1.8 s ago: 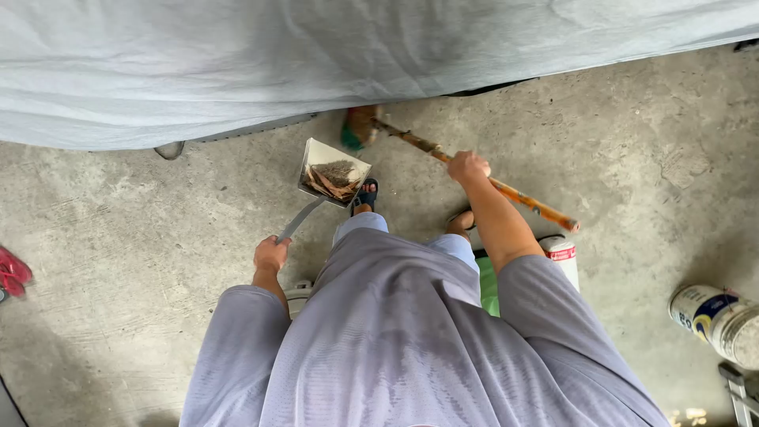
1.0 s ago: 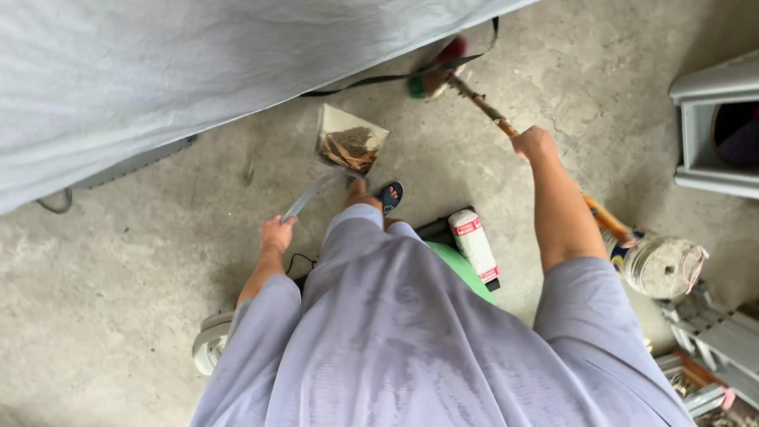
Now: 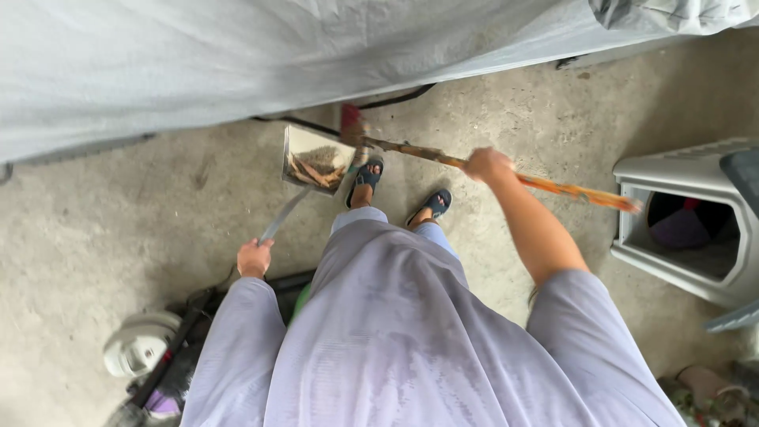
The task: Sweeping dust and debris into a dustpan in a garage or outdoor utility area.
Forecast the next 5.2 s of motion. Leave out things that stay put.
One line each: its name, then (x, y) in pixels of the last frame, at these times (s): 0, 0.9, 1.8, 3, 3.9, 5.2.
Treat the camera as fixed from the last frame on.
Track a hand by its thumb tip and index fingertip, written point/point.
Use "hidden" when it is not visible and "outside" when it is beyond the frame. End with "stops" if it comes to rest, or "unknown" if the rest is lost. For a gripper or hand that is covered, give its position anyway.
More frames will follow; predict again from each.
orange-handled broom with red and green bristles: (463, 164) (542, 172) (545, 152) (628, 152) (671, 167) (612, 224)
long-handled metal dustpan: (317, 160) (411, 162) (419, 152) (506, 142) (562, 121) (537, 130)
left hand: (271, 238)/(259, 238) (353, 233)/(345, 236) (376, 218)/(364, 221) (469, 201)/(453, 204) (506, 149)/(488, 138) (491, 132)/(478, 122)
right hand: (459, 164)/(476, 163) (548, 175)/(558, 184) (553, 155)/(561, 153) (635, 164)/(643, 183) (663, 191)/(658, 181) (594, 243)/(604, 235)

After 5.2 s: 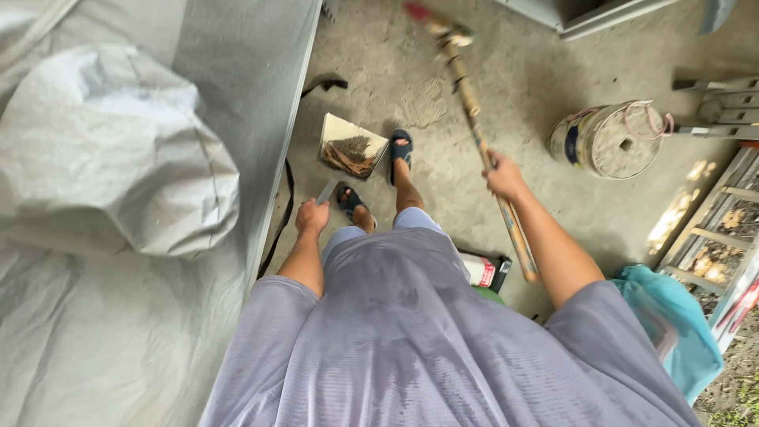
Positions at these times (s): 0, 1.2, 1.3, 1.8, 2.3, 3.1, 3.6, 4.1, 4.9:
orange-handled broom with red and green bristles: (479, 138) (470, 136) (457, 121) (471, 174) (404, 231) (422, 273) (414, 239) (424, 267) (420, 232)
long-handled metal dustpan: (351, 147) (371, 158) (378, 163) (381, 175) (371, 182) (366, 196) (362, 203) (358, 208) (350, 211)
left hand: (326, 201)/(315, 200) (373, 212)/(365, 211) (379, 215)/(371, 216) (382, 214)/(377, 217) (368, 217)/(368, 219) (370, 229)/(369, 232) (362, 239)/(360, 241) (355, 242)/(354, 244) (353, 248)/(352, 250)
right hand: (482, 172)/(486, 149) (499, 164)/(488, 145) (487, 152)/(475, 133) (487, 215)/(483, 192) (409, 258)/(405, 246) (432, 293)/(425, 272) (417, 261)/(417, 243) (432, 294)/(429, 269) (424, 257)/(425, 236)

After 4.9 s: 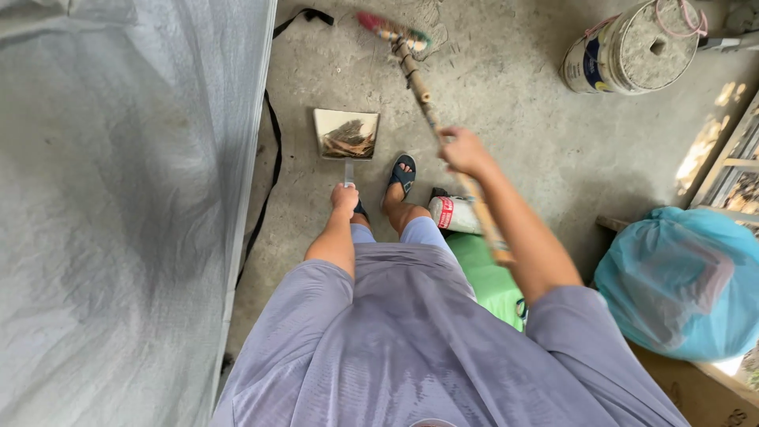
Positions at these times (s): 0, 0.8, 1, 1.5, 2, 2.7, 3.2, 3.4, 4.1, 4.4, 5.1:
orange-handled broom with red and green bristles: (434, 125) (406, 172) (431, 193) (525, 20) outside outside outside outside outside stops
long-handled metal dustpan: (346, 135) (339, 139) (337, 137) (357, 91) (396, 13) outside outside outside stops
left hand: (352, 182)/(352, 186) (336, 186)/(332, 188) (337, 182)/(334, 184) (363, 119)/(357, 124) (410, 10)/(396, 11) outside outside outside outside outside outside
right hand: (441, 154)/(440, 133) (419, 195)/(412, 174) (458, 220)/(443, 199) (558, 4)/(541, 14) outside outside outside outside outside outside outside

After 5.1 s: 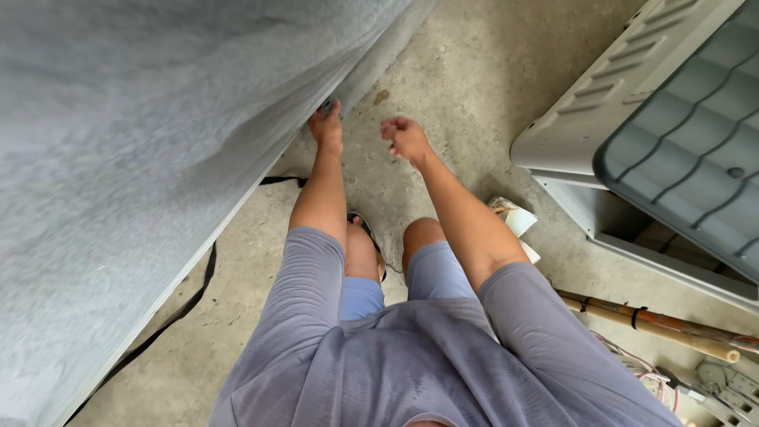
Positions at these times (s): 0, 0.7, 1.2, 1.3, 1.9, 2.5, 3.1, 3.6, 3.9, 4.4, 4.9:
orange-handled broom with red and green bristles: (676, 325) (676, 325) (676, 325) (676, 325) (676, 325) outside outside (712, 358) (623, 344) (622, 350) outside
long-handled metal dustpan: (511, 218) (511, 218) (511, 218) (511, 218) (511, 218) (511, 218) (472, 228) (364, 229) (338, 226) (339, 223) (330, 211)
gray interlocking foam mat: (379, 57) (300, 169) (276, 204) stops
left hand: (338, 99)/(317, 96) (215, 254)/(207, 253) (221, 257)/(225, 252) (249, 231)/(253, 224) (475, 213)/(469, 208) (534, 258)/(536, 234) (468, 306)/(450, 288) (361, 326)/(349, 323) (319, 331)/(308, 321) (297, 358)/(273, 327) (657, 350)/(591, 242)
right hand: (384, 128)/(381, 126) (353, 138)/(353, 120) (304, 182)/(305, 147) (323, 193)/(325, 166) (536, 247)/(532, 231) (720, 339)/(745, 351) (747, 365)/(739, 359) (646, 333)/(642, 328) (570, 322)/(568, 318) (581, 315)/(579, 311) unknown

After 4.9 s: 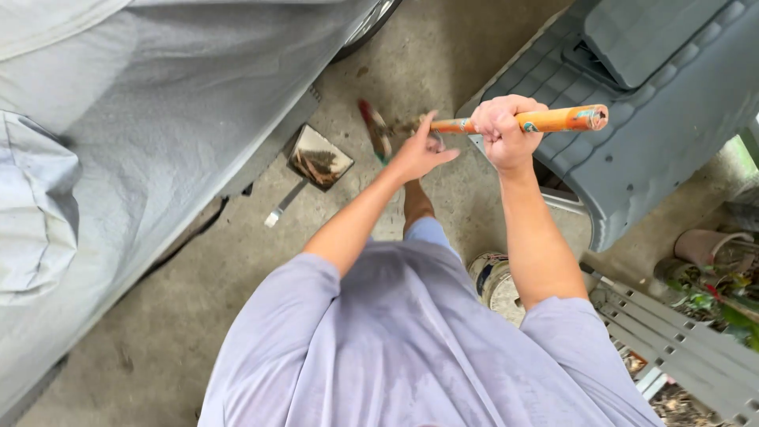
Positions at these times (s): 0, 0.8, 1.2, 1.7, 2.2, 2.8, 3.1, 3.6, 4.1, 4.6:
orange-handled broom with red and green bristles: (451, 126) (482, 21) (468, 7) outside outside outside outside outside outside outside
left hand: (455, 155)/(434, 112) (478, 44)/(458, 49) (460, 45)/(437, 48) (514, 25)/(492, 28) outside outside outside outside outside outside
right hand: (504, 106)/(508, 127) outside/(547, 4) outside outside outside outside outside outside outside outside

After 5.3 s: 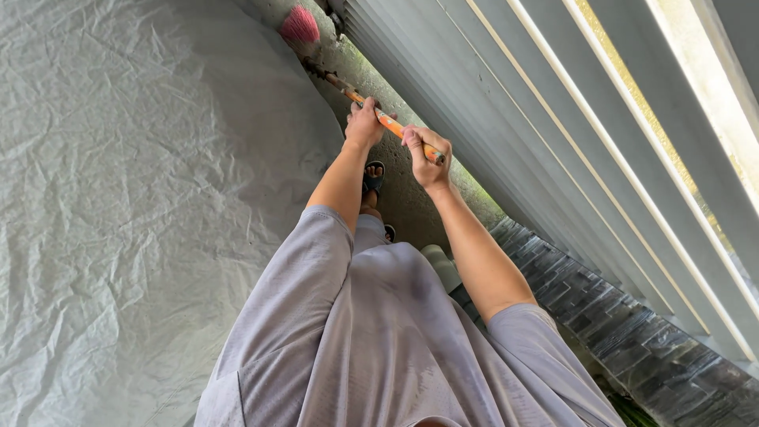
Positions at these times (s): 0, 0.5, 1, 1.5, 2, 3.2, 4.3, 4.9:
orange-handled broom with red and green bristles: (377, 114) (416, 202) (420, 264) (439, 294) (398, 278) (367, 420) (369, 388) (418, 314)
left hand: (396, 117)/(377, 107) (428, 196)/(410, 180) (430, 258)/(415, 238) (451, 277)/(434, 254) (399, 266)/(399, 250) (384, 401)/(380, 383) (382, 381)/(373, 364) (421, 298)/(420, 285)
right hand: (409, 131)/(404, 137) (456, 232)/(449, 236) (463, 299)/(458, 304) (482, 362)/(476, 358) (418, 334)/(413, 338) outside outside (418, 375)/(416, 371)

